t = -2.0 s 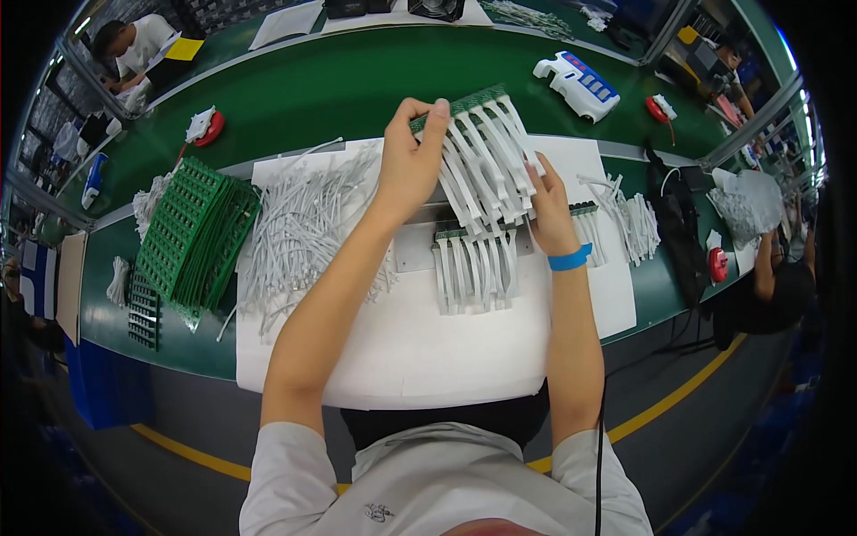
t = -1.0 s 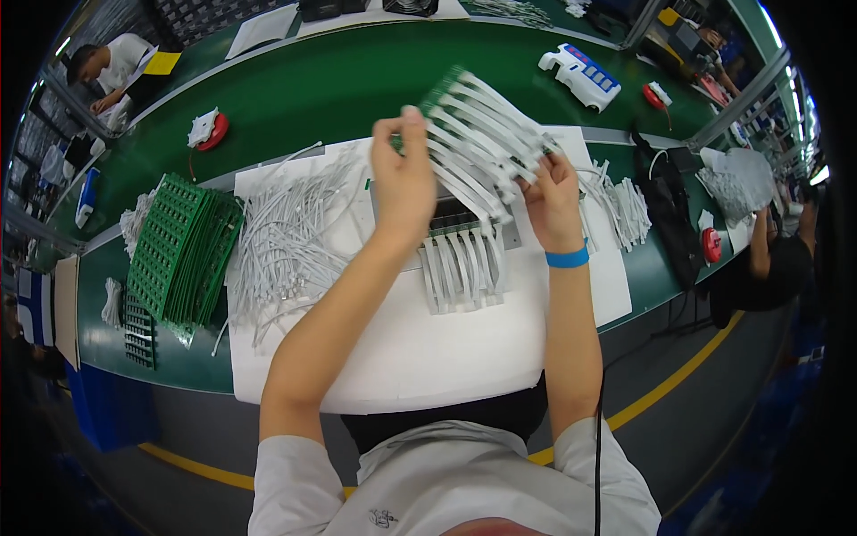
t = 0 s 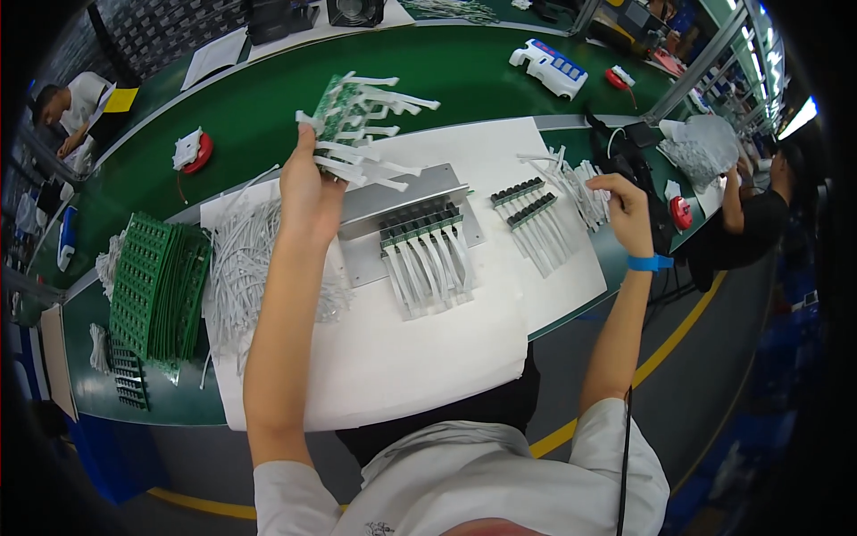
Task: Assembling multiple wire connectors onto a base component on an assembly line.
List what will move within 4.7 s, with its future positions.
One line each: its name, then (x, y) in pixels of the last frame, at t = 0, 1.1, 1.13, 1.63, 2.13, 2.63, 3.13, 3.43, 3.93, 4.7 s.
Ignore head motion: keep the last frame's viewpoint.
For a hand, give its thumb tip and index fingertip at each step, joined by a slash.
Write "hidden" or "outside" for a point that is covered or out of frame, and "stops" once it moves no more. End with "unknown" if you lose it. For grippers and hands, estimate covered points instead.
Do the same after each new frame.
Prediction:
green circuit board panel with white ribbon wires: (355, 123) (428, 193) (427, 194) (436, 192) (426, 199) (423, 193) (426, 191) (410, 165) (441, 173) (327, 106)
left hand: (303, 127)/(326, 122) (416, 156)/(406, 163) (417, 157)/(407, 163) (423, 157)/(412, 164) (420, 171)/(403, 169) (412, 152)/(397, 173) (401, 145)/(399, 174) (367, 124)/(378, 154) (399, 136)/(393, 158) (287, 102)/(299, 96)
right hand: (609, 202)/(591, 187) (455, 145)/(442, 141) (456, 145)/(443, 142) (462, 146)/(449, 141) (456, 153)/(442, 147) (447, 144)/(432, 145) (451, 138)/(428, 144) (453, 160)/(441, 136) (454, 166)/(460, 141) (518, 145)/(522, 126)

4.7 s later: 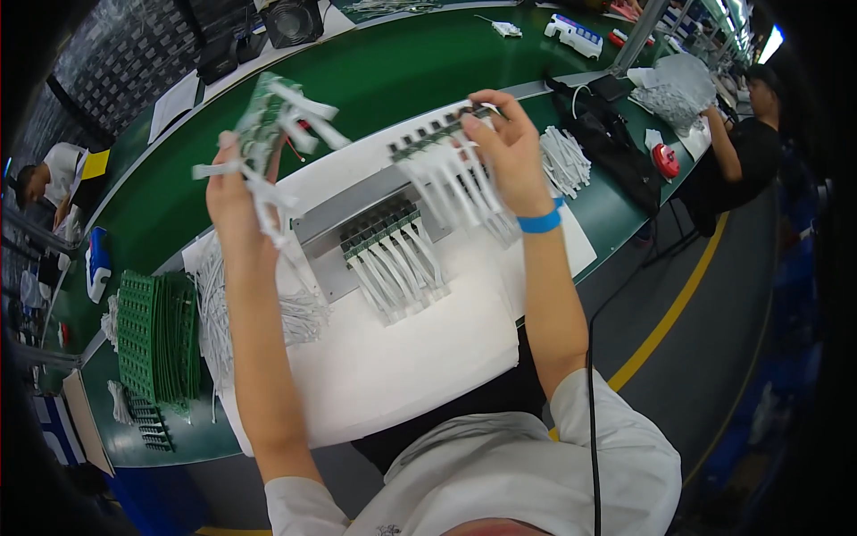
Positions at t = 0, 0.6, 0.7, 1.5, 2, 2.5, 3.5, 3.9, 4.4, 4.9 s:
green circuit board panel with white ribbon wires: (268, 134) (238, 142) (244, 139) (387, 207) (381, 212) (378, 216) (378, 211) (386, 191) (397, 211) (414, 205)
green connector strip with white wires: (449, 154) (488, 196) (488, 194) (481, 176) (476, 161) stops
green connector strip with white wires: hidden hidden hidden hidden hidden hidden hidden (437, 127) (453, 150) (532, 186)
left hand: (227, 141)/(241, 131) (216, 147)/(236, 131) (220, 147)/(241, 129) (360, 174)/(369, 176) (364, 189)/(368, 182) (362, 186)/(361, 196) (356, 173)/(363, 179) (361, 189)/(363, 174) (386, 218)/(403, 167) (408, 218)/(429, 180)
right hand: (465, 127)/(469, 106) (488, 215)/(497, 182) (482, 214)/(493, 180) (400, 161)/(395, 154) (393, 169)/(392, 157) (393, 172)/(395, 164) (379, 163)/(387, 177) (480, 119)/(465, 124) (491, 146)/(469, 164) (554, 158)/(540, 170)

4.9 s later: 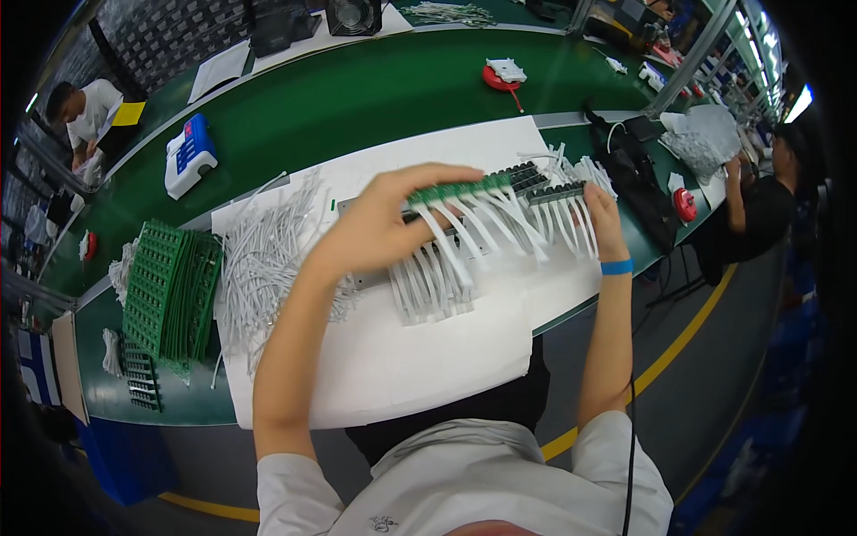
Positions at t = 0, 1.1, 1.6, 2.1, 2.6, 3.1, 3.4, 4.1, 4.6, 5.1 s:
green circuit board panel with white ribbon wires: (462, 204) (519, 303) (529, 294) (540, 278) (506, 226) (506, 271) (504, 279) (495, 285) (479, 249) (495, 273)
green connector strip with white wires: (560, 206) (533, 218) (522, 174) stops
left hand: (455, 214)/(479, 183) (504, 321)/(520, 298) (500, 310)/(530, 290) (525, 271)/(532, 251) (512, 223)/(500, 217) (493, 284)/(511, 258) (506, 288)/(513, 267) (496, 285)/(497, 273) (495, 256)/(500, 236) (500, 281)/(504, 263)
right hand: (583, 184)/(567, 194) (527, 222)/(539, 185) (544, 196)/(548, 174) (560, 252)/(553, 246) (550, 262)/(530, 247) (527, 275)/(522, 254) (521, 285)/(522, 266) (507, 292)/(513, 281) (563, 251)/(551, 235) (523, 280)/(521, 259)

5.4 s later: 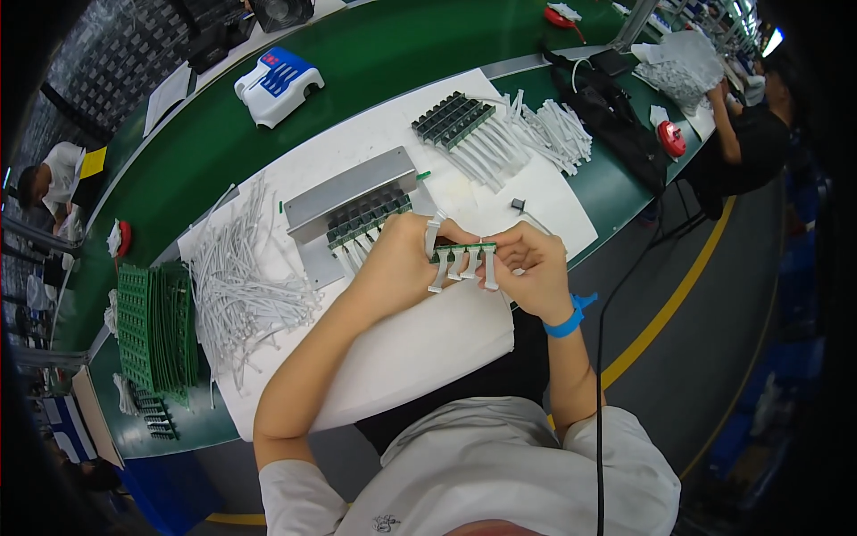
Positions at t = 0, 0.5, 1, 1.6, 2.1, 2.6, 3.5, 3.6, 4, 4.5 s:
green circuit board panel with white ribbon wires: (462, 256) (458, 256) (429, 217) (446, 216) (463, 246) (471, 255) (431, 203) (431, 203) (460, 232) (477, 255)
left hand: (468, 266)/(470, 247) (465, 260)/(466, 241) (442, 220)/(445, 185) (456, 225)/(454, 213) (459, 250)/(456, 232) (477, 260)/(460, 238) (439, 218)/(442, 169) (439, 218)/(440, 169) (459, 237)/(473, 208) (468, 260)/(488, 232)
right hand: (488, 259)/(487, 246) (475, 265)/(484, 256) (533, 222)/(520, 204) (512, 226)/(529, 208) (481, 253)/(476, 230) (487, 252)/(489, 230) (507, 228)/(535, 180) (502, 230)/(535, 184) (492, 238)/(497, 202) (495, 254)/(489, 230)

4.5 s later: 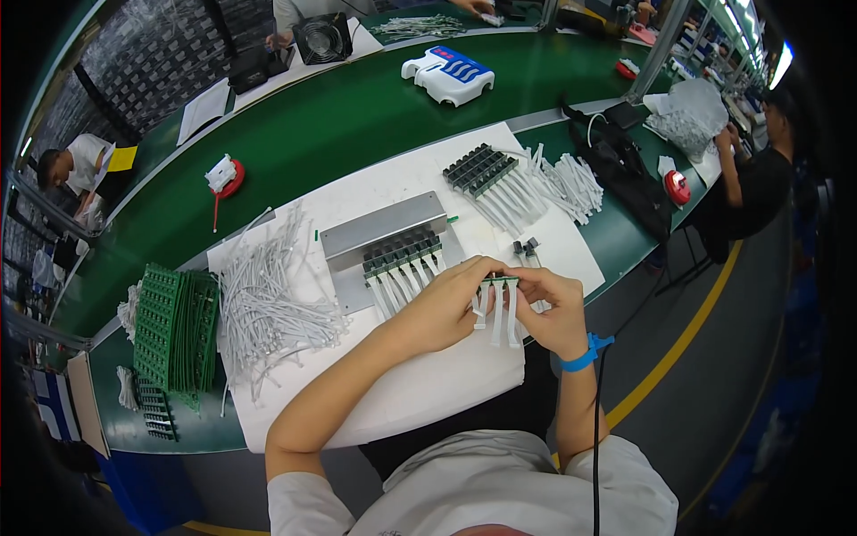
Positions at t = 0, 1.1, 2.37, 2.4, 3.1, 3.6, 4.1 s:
green circuit board panel with white ribbon wires: (497, 292) (496, 299) (472, 252) (471, 253) (496, 277) (498, 296) (497, 295)
left hand: (489, 297)/(508, 273) (490, 304)/(507, 281) (454, 267)/(475, 232) (457, 268)/(473, 231) (470, 291)/(503, 249) (493, 305)/(506, 253) (487, 309)/(500, 260)
right hand: (513, 293)/(509, 271) (501, 304)/(508, 288) (558, 248)/(549, 237) (556, 251)/(548, 240) (508, 278)/(505, 254) (503, 298)/(503, 277) (499, 302)/(503, 282)

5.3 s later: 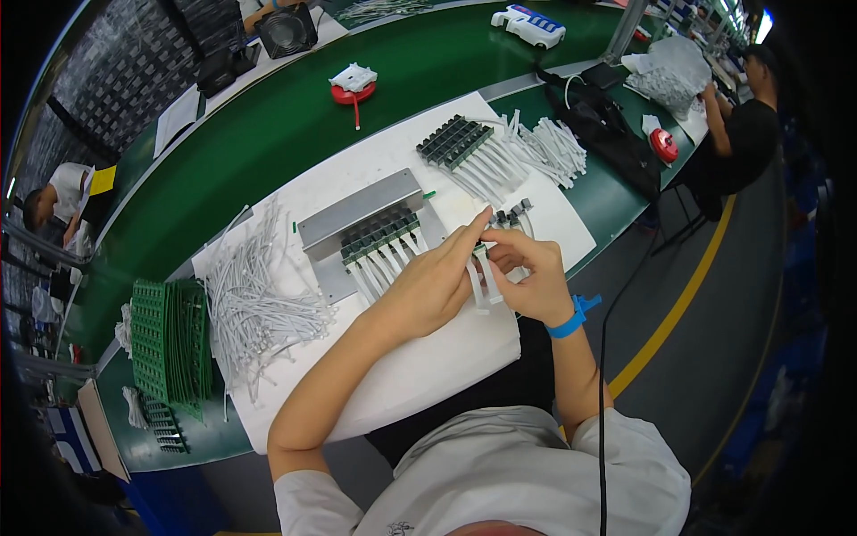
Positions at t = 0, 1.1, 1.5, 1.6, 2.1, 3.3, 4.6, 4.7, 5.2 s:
green circuit board panel with white ribbon wires: (482, 265) (508, 300) (507, 299) (504, 297) (481, 216) hidden hidden hidden hidden
green connector strip with white wires: (470, 157) (470, 157) (470, 157) (470, 157) (470, 157) (470, 155) (490, 234) (471, 241) (470, 280)
left hand: (457, 273)/(484, 206) (482, 304)/(516, 231) (495, 310)/(520, 245) (492, 309)/(517, 246) (487, 252)/(494, 189) (483, 227)/(479, 231) (469, 200)/(491, 224) (470, 204)/(479, 240) (472, 216)/(501, 284)
right hand: (487, 266)/(479, 233) (509, 294)/(502, 275) (501, 300)/(509, 289) (498, 297)/(505, 287) (539, 226)/(527, 210) (476, 144)/(495, 130) (495, 246)/(491, 255) (492, 264)/(492, 267) (510, 265)/(511, 256)

